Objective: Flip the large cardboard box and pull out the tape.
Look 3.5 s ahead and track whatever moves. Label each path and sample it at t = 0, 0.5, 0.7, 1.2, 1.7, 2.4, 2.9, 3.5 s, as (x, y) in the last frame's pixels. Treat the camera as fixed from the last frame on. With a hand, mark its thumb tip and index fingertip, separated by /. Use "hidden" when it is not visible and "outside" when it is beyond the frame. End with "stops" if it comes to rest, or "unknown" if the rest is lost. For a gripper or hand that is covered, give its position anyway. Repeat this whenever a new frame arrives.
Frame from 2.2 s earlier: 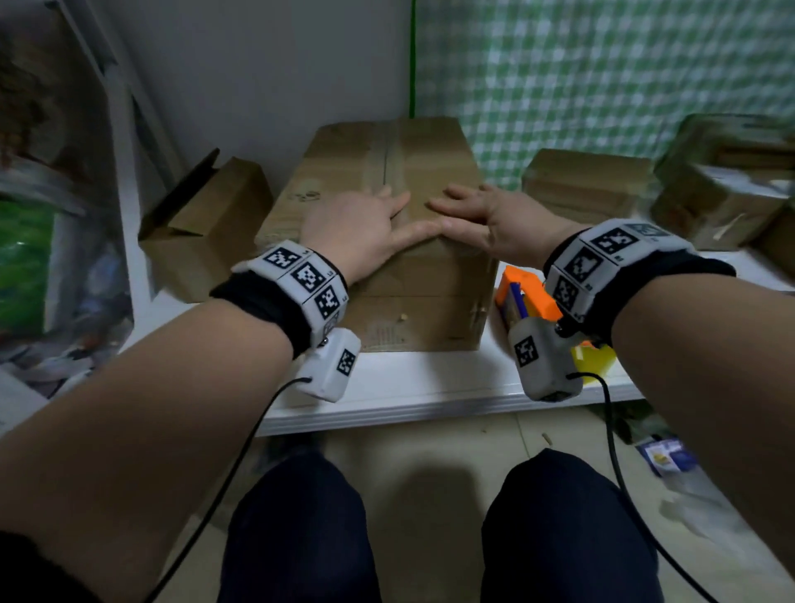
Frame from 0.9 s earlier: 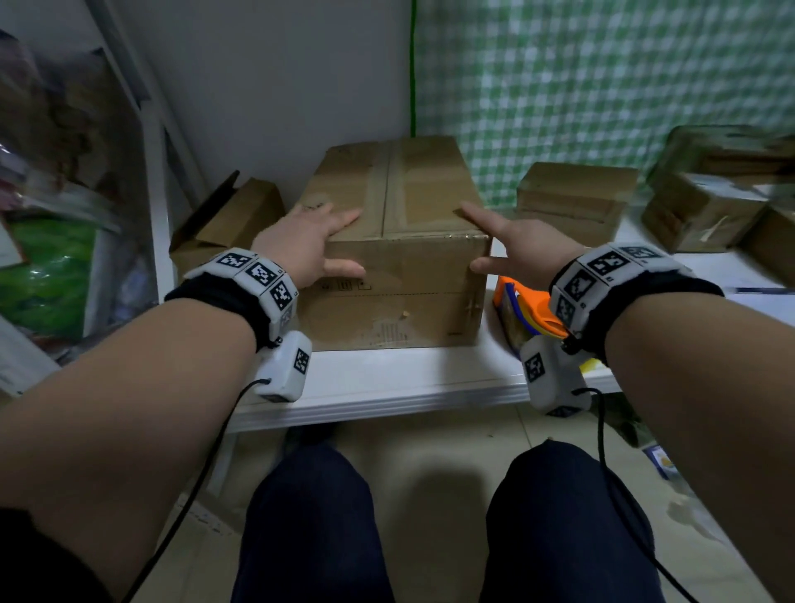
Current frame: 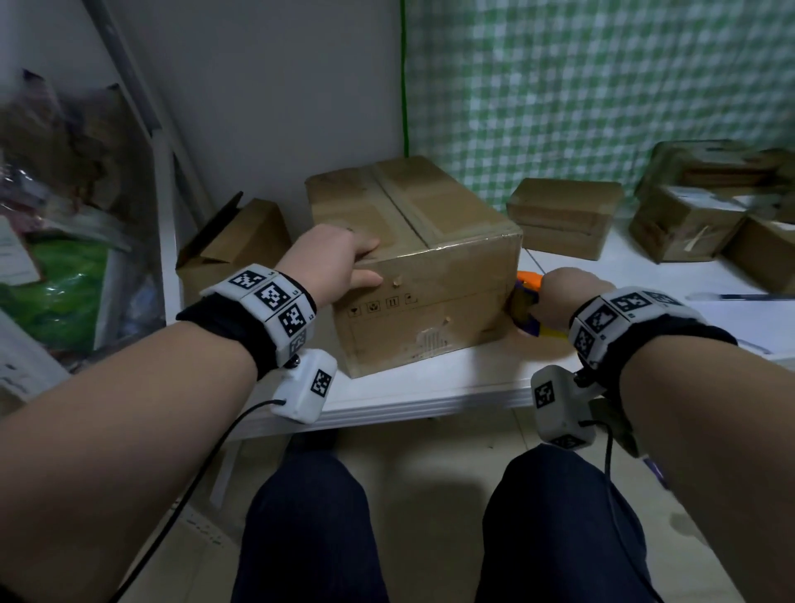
large cardboard box: (414, 259) (412, 260) (412, 264) (385, 265) (399, 259) (400, 277) (411, 278) (385, 272)
orange and blue tape dispenser: (532, 302) (578, 156) (474, 171) (424, 191) (445, 191) (456, 180) stops
left hand: (385, 275)/(378, 239) (470, 273)/(478, 255) (405, 197)/(409, 198) (312, 210)/(295, 198) (315, 206)/(310, 208) (329, 247)/(314, 278) (296, 215)/(291, 204) (301, 228)/(264, 216)
right hand: (533, 305)/(529, 305) (554, 193)/(565, 185) (469, 193)/(480, 174) (402, 275)/(407, 172) (448, 266)/(440, 169) (449, 232)/(517, 197) (407, 250)/(476, 239) (403, 234)/(443, 228)

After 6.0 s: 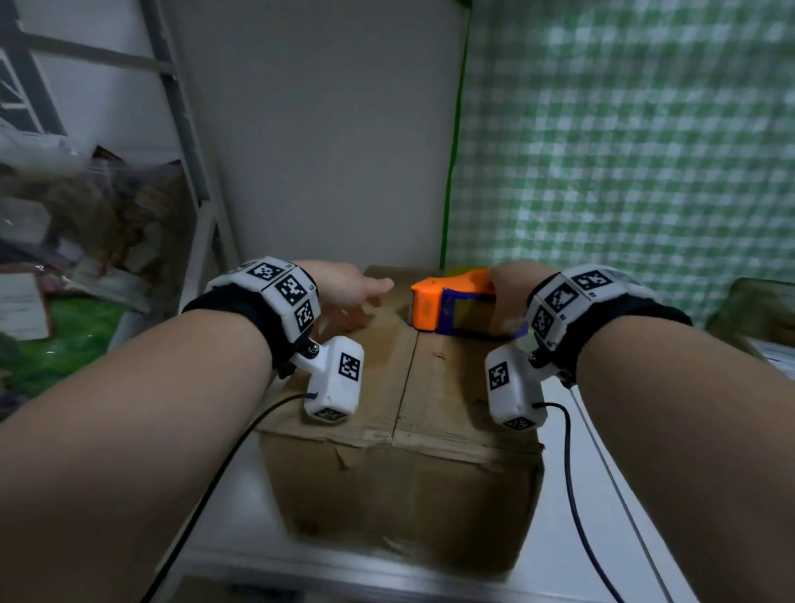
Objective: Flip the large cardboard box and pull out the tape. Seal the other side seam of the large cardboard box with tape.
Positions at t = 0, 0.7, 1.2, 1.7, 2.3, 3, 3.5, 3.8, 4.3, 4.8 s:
large cardboard box: (410, 416) (405, 436) (405, 436) (405, 436) (405, 436) (405, 436) (405, 436) (405, 436) (405, 436) (394, 427)
orange and blue tape dispenser: (462, 305) (440, 309) (377, 362) (363, 377) (416, 442) (377, 451) (378, 450) (379, 432) (358, 438) (354, 434)
left hand: (394, 282)/(380, 313) (355, 267)/(373, 307) (310, 326)/(311, 325) (292, 357)/(293, 349) (226, 370)/(235, 387) (222, 394)/(213, 415) (233, 409)/(215, 441) (252, 429)/(242, 459) (266, 439)/(265, 468) (253, 454)/(257, 476)
right hand: (482, 331)/(486, 303) (443, 252)/(455, 280) (374, 299)/(414, 324) (366, 307)/(388, 335) (375, 336)/(413, 370) (340, 349)/(388, 375) (340, 353)/(397, 378) (372, 340)/(388, 366) (339, 353)/(377, 373) (340, 353)/(376, 380)

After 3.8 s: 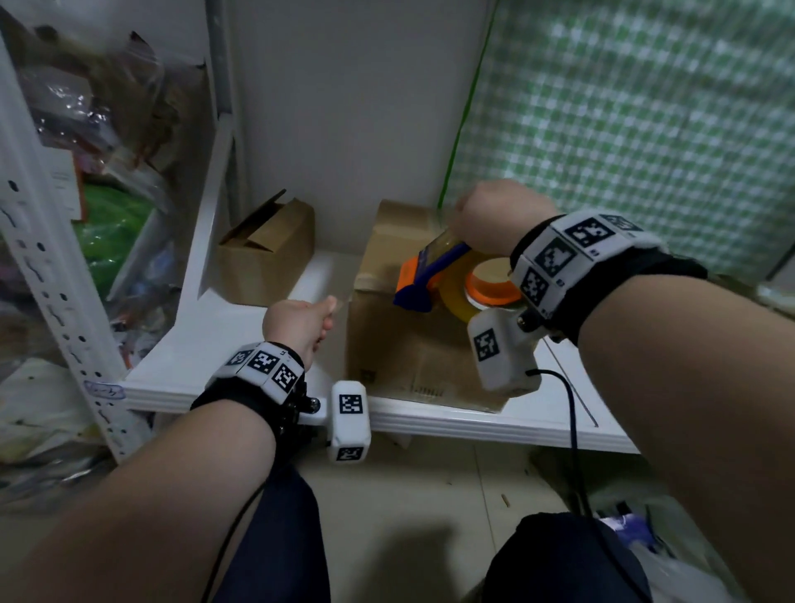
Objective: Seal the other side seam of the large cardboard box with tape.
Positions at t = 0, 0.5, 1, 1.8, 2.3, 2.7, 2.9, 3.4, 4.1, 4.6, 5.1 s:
large cardboard box: (422, 323) (422, 323) (420, 317) (423, 315) (431, 316) (432, 317) (426, 311) (429, 306) (430, 303) (434, 305) (438, 303)
orange and blue tape dispenser: (470, 276) (456, 280) (453, 279) (455, 279) (456, 283) (472, 274) (470, 267) (540, 276) (559, 286) (552, 287) (550, 286)
left hand: (334, 297)/(331, 316) (344, 305)/(349, 323) (337, 314)/(341, 330) (328, 289)/(360, 325) (387, 327)/(394, 293) (365, 292)/(385, 287) (360, 287)/(375, 286) (359, 291)/(378, 284) (363, 286)/(373, 283) (407, 313)/(407, 274) (452, 318)/(463, 290)
right hand: (462, 221)/(471, 239) (434, 230)/(466, 241) (433, 231)/(467, 245) (441, 230)/(469, 243) (416, 243)/(454, 232) (449, 290)/(437, 230) (488, 247)/(433, 216) (563, 252)/(510, 211) (587, 250)/(534, 232) (568, 247)/(527, 235) (567, 252)/(525, 232)

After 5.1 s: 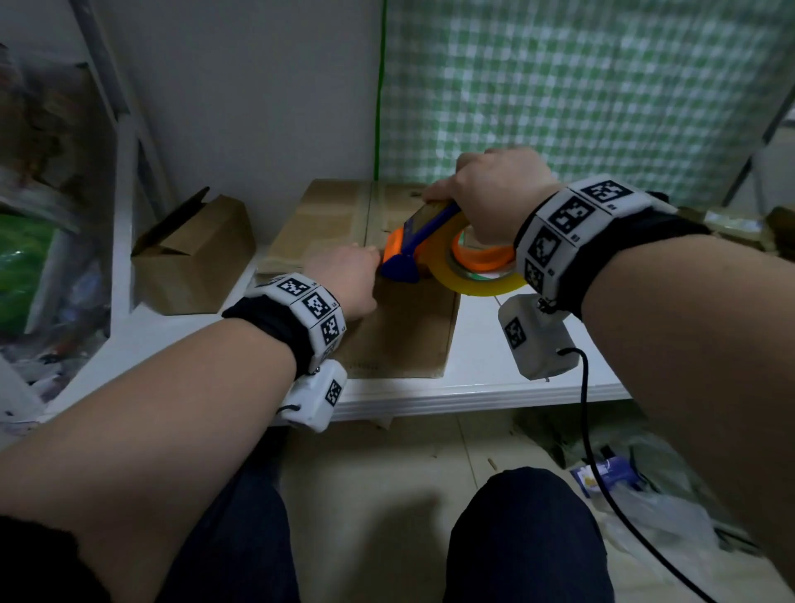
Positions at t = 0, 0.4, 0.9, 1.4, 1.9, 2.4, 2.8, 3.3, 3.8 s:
large cardboard box: (373, 281) (342, 280) (348, 272) (352, 271) (352, 271) (342, 272) (334, 256) (335, 254) (347, 256)
orange and blue tape dispenser: (460, 246) (414, 246) (486, 272) (480, 284) (488, 272) (459, 288) (438, 297) (452, 311) (482, 325)
left hand: (370, 295)/(381, 264) (323, 282)/(334, 266) (325, 290)/(346, 248) (326, 298)/(343, 259) (315, 282)/(342, 245) (301, 269)/(315, 262) (363, 304)/(366, 268) (359, 306)/(382, 241) (363, 304)/(387, 241)
right hand: (469, 207)/(425, 192) (428, 193)/(402, 191) (496, 247)/(468, 215) (506, 256)/(470, 230) (497, 244)/(472, 212) (489, 264)/(460, 236) (474, 281)/(448, 249) (474, 304)/(464, 251) (502, 317)/(486, 271)

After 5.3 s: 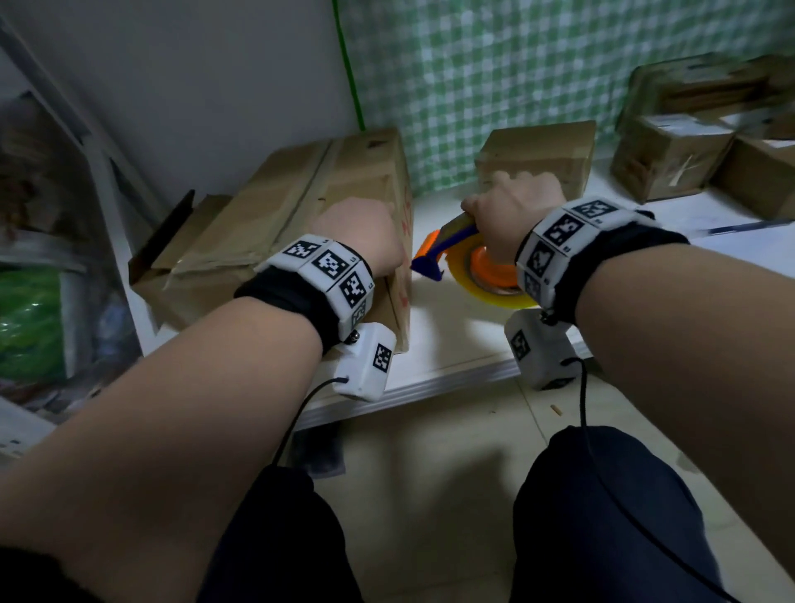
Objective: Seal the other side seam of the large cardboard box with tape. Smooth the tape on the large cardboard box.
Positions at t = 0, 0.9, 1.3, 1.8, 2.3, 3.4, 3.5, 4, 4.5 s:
large cardboard box: (304, 236) (313, 249) (304, 262) (310, 262) (302, 253) (311, 253) (311, 254) (309, 253) (318, 248)
orange and blue tape dispenser: (481, 261) (417, 145) (282, 160) (298, 187) (322, 185) stops
left hand: (385, 243)/(390, 220) (330, 191)/(316, 213) (250, 234)/(236, 232) (319, 233)/(313, 236) (373, 241)/(375, 226) (396, 227)/(384, 230) (394, 228)/(385, 228) (372, 231)/(385, 219) (392, 212)/(394, 223)
right hand: (489, 228)/(481, 215) (448, 129)/(446, 91) (336, 154)/(295, 103) (337, 171)/(330, 143) (426, 229)/(391, 213) (395, 256)/(395, 222) (393, 256)/(395, 221) (387, 244)/(397, 225) (405, 227)/(407, 221)

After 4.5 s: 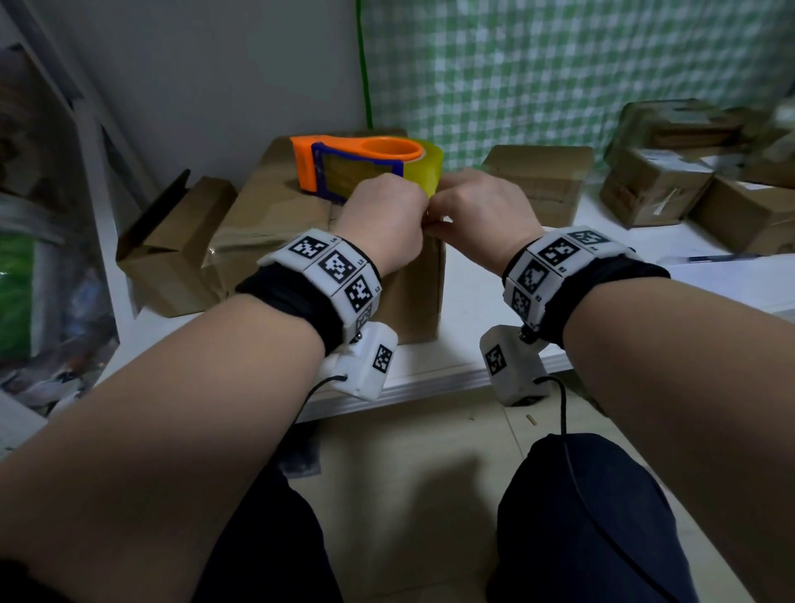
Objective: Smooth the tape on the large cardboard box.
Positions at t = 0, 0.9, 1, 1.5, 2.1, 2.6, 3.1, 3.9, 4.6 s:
large cardboard box: (335, 239) (319, 260) (317, 264) (324, 267) (321, 269) (321, 267) (321, 269) (332, 267) (355, 261)
left hand: (414, 210)/(414, 221) (232, 228)/(236, 245) (223, 242)/(249, 239) (265, 320)/(267, 237) (277, 290)/(275, 233) (257, 276)/(264, 247) (263, 231)/(265, 261) (305, 275)/(271, 244) (351, 244)/(312, 226)
right hand: (423, 226)/(424, 221) (321, 253)/(333, 219) (304, 267)/(303, 221) (256, 262)/(271, 252) (251, 264)/(277, 254) (252, 271)/(287, 257) (258, 219)/(312, 250) (301, 251)/(321, 230) (393, 204)/(427, 209)

